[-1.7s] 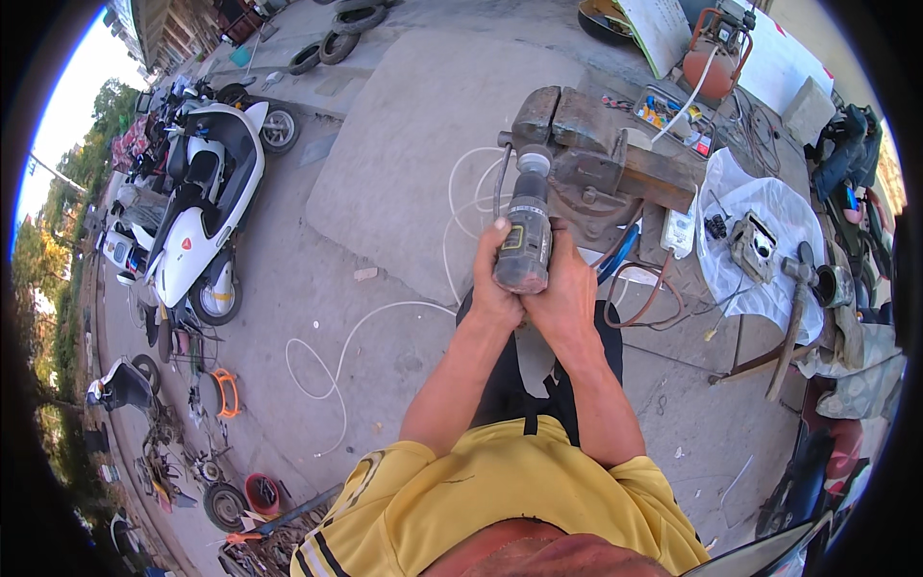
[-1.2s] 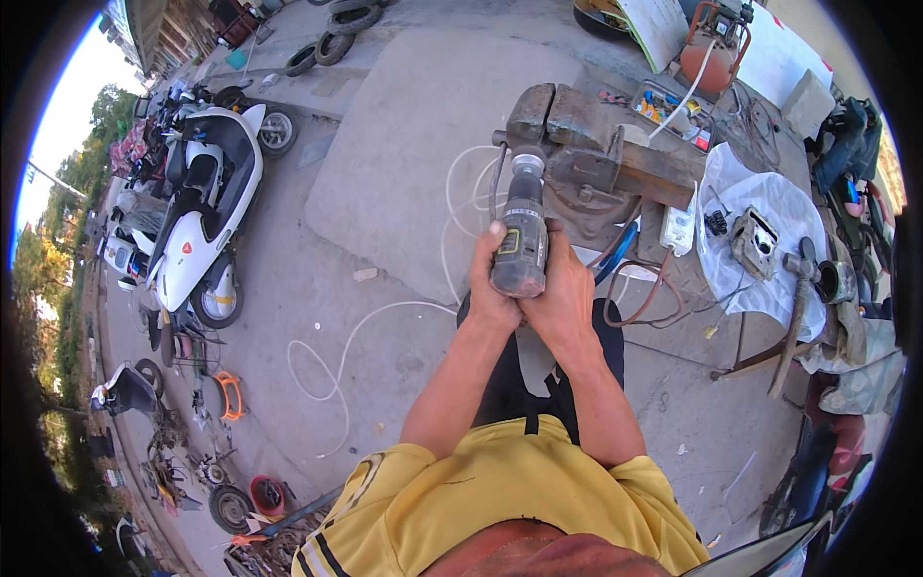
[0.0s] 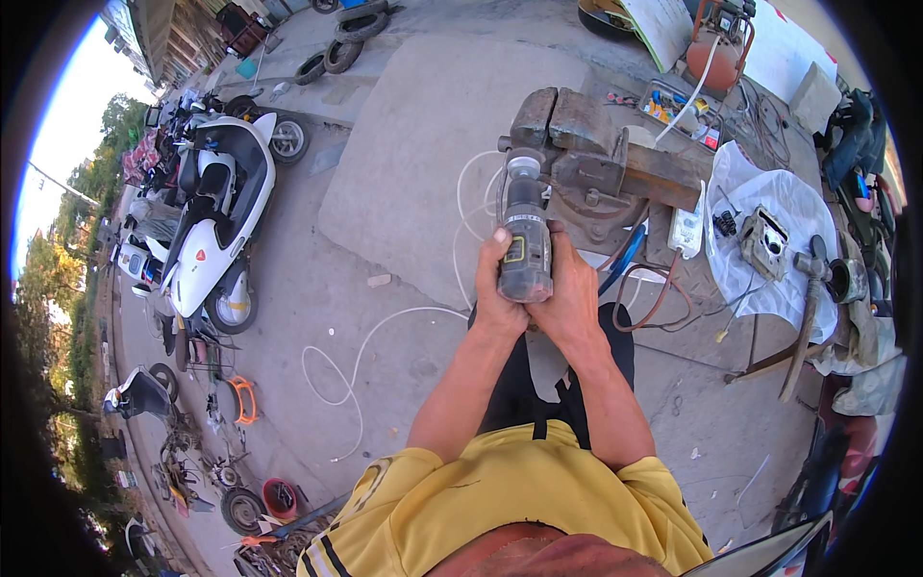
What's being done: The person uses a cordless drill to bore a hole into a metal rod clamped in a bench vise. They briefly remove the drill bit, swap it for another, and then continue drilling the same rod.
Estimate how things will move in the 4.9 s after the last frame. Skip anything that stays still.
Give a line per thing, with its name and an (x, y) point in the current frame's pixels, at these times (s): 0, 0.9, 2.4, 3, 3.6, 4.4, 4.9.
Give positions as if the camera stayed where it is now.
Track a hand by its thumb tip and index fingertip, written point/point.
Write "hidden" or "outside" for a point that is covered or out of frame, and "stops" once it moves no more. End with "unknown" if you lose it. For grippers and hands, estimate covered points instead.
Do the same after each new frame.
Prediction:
grey and black cordless drill: (525, 237) (527, 237) (548, 254) (523, 240) (529, 237) (533, 237) (545, 240)
left hand: (495, 231)/(548, 223) (496, 233)/(545, 223) (523, 248)/(558, 239) (490, 233)/(544, 227) (501, 233)/(544, 227) (506, 233)/(545, 225) (531, 239)/(533, 225)
right hand: (521, 275)/(548, 229) (523, 275)/(549, 228) (538, 290)/(567, 251) (520, 275)/(545, 234) (518, 278)/(549, 231) (521, 278)/(548, 237) (525, 276)/(544, 238)

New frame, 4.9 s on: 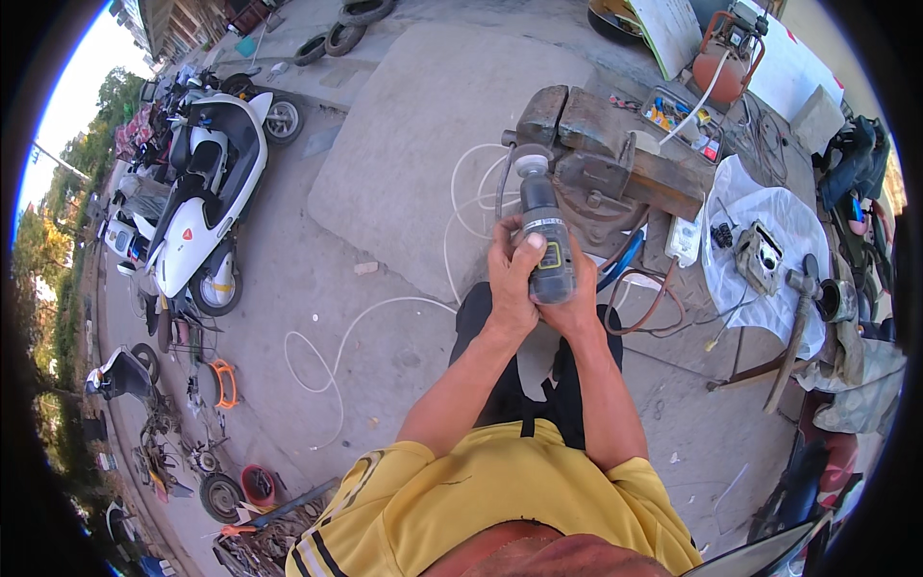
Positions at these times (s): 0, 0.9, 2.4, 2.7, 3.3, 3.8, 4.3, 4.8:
left hand: (534, 237)/(534, 222) (549, 243)/(530, 222) (576, 240)/(561, 228) (572, 238)/(561, 228) (573, 237)/(564, 228) (559, 232)/(569, 231) (544, 226)/(574, 229) (539, 226)/(573, 229)
right hand: (523, 274)/(544, 236) (521, 275)/(541, 233) (519, 275)/(531, 247) (521, 276)/(531, 249) (523, 278)/(534, 251) (534, 281)/(544, 250) (540, 274)/(550, 247) (542, 275)/(550, 244)

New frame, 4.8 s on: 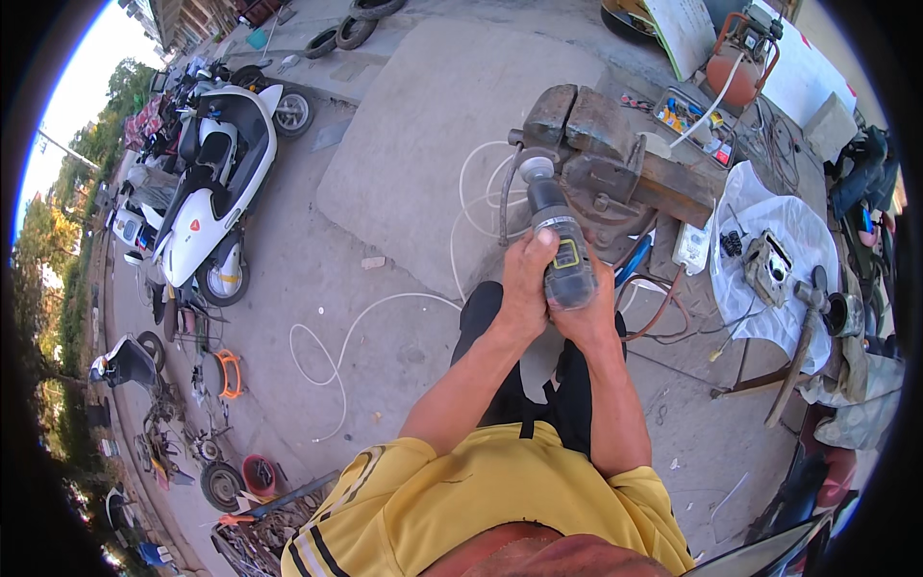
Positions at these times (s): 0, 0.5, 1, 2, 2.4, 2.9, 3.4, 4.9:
left hand: (541, 231)/(578, 233) (542, 230)/(578, 233) (539, 230)/(575, 231) (520, 221)/(572, 235) (518, 218)/(575, 235) stops

